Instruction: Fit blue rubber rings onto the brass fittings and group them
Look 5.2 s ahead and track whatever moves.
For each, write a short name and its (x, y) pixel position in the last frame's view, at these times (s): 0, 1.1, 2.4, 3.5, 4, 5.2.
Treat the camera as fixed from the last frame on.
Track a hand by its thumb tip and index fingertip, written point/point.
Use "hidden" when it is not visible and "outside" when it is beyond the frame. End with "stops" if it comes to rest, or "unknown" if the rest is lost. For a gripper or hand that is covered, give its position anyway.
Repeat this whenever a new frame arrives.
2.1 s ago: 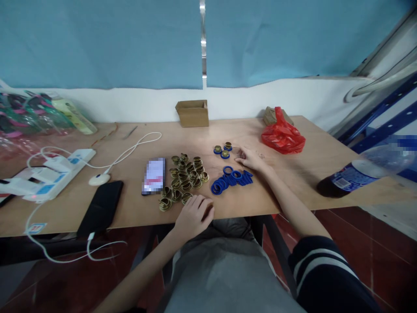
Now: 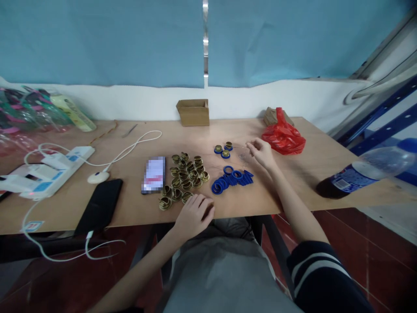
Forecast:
left hand: (211, 206)/(212, 204) (213, 206)/(214, 210) (210, 202)/(209, 205) (214, 204)/(213, 206) (212, 204)/(211, 209) (191, 200)/(195, 194)
right hand: (246, 142)/(247, 147) (221, 203)/(221, 210) (219, 203)/(219, 199) (242, 196)/(238, 197) (234, 201)/(231, 202) (234, 198)/(234, 202)

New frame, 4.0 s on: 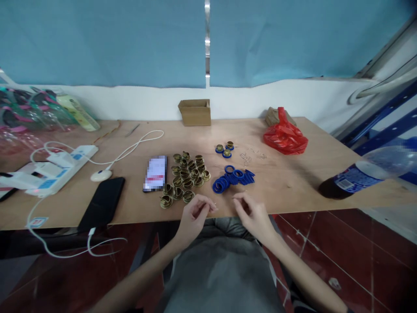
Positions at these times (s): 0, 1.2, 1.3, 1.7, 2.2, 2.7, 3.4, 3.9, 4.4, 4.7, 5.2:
brass fitting: (188, 197) (192, 196) (193, 198) (207, 202) (217, 212) (218, 214) (218, 214) (219, 217) (220, 218) (220, 218) (219, 214)
left hand: (213, 203)/(211, 208) (192, 199)/(196, 193) (192, 199)/(198, 194) (204, 202)/(209, 194) (215, 216)/(217, 206) (217, 220)/(218, 211) (216, 217)/(214, 213) (217, 220)/(214, 218) (218, 222)/(216, 222) (219, 220)/(216, 220) (215, 212)/(214, 213)
right hand: (235, 200)/(232, 201) (235, 197)/(234, 201) (235, 198)/(234, 203) (230, 206)/(228, 213) (225, 211)/(226, 219) (223, 214)/(230, 222) (221, 220)/(229, 225) (222, 224)/(230, 226) (222, 224)/(230, 227) (222, 225)/(231, 227) (223, 214)/(227, 216)

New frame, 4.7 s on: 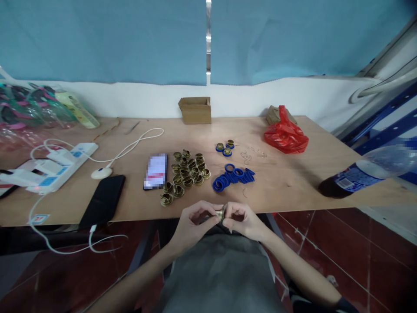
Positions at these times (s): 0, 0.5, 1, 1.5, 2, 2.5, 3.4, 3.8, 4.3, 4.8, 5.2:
brass fitting: (220, 216) (220, 212) (217, 209) (216, 211) (216, 211) (204, 199) (207, 203) (230, 190) (270, 168) stops
left hand: (219, 218)/(216, 217) (216, 210)/(214, 211) (211, 205)/(210, 206) (210, 206)/(209, 207) (209, 207)/(207, 208) (203, 202)/(203, 200) (209, 209)/(208, 198) (210, 212)/(213, 205) (209, 211)/(212, 207) (209, 210)/(213, 207) (197, 184)/(198, 176)
right hand: (222, 223)/(231, 225) (224, 212)/(227, 214) (221, 223)/(216, 221) (218, 223)/(215, 222) (219, 223)/(216, 223) (233, 204)/(230, 203) (218, 205)/(219, 206) (234, 187)/(233, 190) (273, 166)/(274, 167) (236, 175)/(234, 169) (237, 178)/(235, 170)

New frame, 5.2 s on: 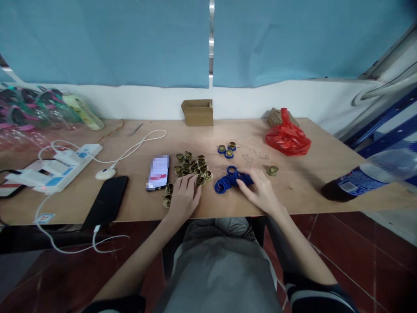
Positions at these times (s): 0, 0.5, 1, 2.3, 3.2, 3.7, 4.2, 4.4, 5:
brass fitting: (200, 181) (209, 199) (217, 209) (218, 208) (220, 209) (222, 213) (222, 206) stops
blue rubber ring: (240, 179) (233, 195) (216, 209) (217, 208) (220, 206) (222, 209) (222, 206) (221, 206) (220, 202)
left hand: (199, 186)/(200, 178) (209, 202)/(209, 197) (217, 215)/(216, 202) (213, 216)/(214, 200) (214, 208)/(220, 207) (216, 211)/(219, 214) (219, 210)/(223, 202) (219, 212)/(222, 202) (215, 205)/(219, 201)
right hand: (239, 181)/(238, 173) (232, 199)/(230, 192) (219, 217)/(215, 207) (216, 215)/(212, 201) (228, 215)/(224, 197) (228, 210)/(221, 209) (227, 205)/(221, 198) (226, 208)/(221, 200) (227, 208)/(222, 205)

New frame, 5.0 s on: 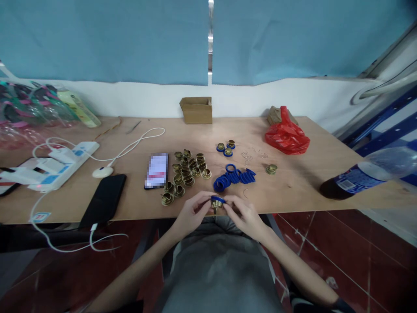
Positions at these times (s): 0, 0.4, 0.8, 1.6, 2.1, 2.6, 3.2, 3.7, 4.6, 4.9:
brass fitting: (217, 204) (213, 201) (214, 205) (217, 208) (218, 208) (217, 209) (216, 206) (219, 214) stops
blue rubber ring: (218, 200) (213, 204) (214, 206) (216, 208) (217, 208) (217, 209) (213, 207) (219, 215) stops
thin wire clip: hidden hidden (244, 192) (245, 193) (245, 194) (245, 195) (241, 201) (225, 206) hidden hidden
left hand: (214, 203)/(217, 199) (216, 209)/(215, 195) (218, 213)/(218, 200) (221, 217)/(221, 203) (221, 218)/(221, 204) (220, 218)/(221, 203) (218, 215)/(216, 198) (224, 225)/(221, 202) (222, 223)/(225, 205) (221, 222)/(224, 204)
right hand: (226, 206)/(221, 203) (228, 205)/(222, 198) (246, 195)/(247, 189) (246, 195)/(250, 193) (246, 195)/(251, 194) (246, 195)/(252, 195) (241, 199)/(247, 204) (227, 207)/(228, 214) (225, 220)/(228, 216) (226, 220)/(228, 220)

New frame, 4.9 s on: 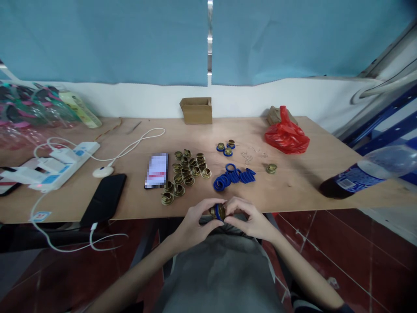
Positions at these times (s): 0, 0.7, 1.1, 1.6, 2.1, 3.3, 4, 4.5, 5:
brass fitting: (218, 212) (220, 216) (219, 212) (218, 210) (217, 209) (212, 203) (249, 182) (277, 174) hidden
blue rubber ring: (218, 212) (218, 216) (215, 214) (214, 213) (214, 211) (215, 200) (246, 182) (275, 176) hidden
left hand: (221, 221)/(224, 203) (221, 223)/(228, 203) (211, 215)/(223, 203) (209, 217)/(222, 208) (213, 214)/(219, 202) (214, 207)/(214, 196) (215, 208)/(219, 196) stops
right hand: (225, 219)/(228, 219) (226, 222)/(225, 222) (229, 214)/(221, 215) (228, 213)/(223, 218) (222, 218)/(221, 207) (221, 200)/(220, 202) (252, 182)/(253, 186) (281, 175)/(283, 175) (237, 153)/(235, 150)

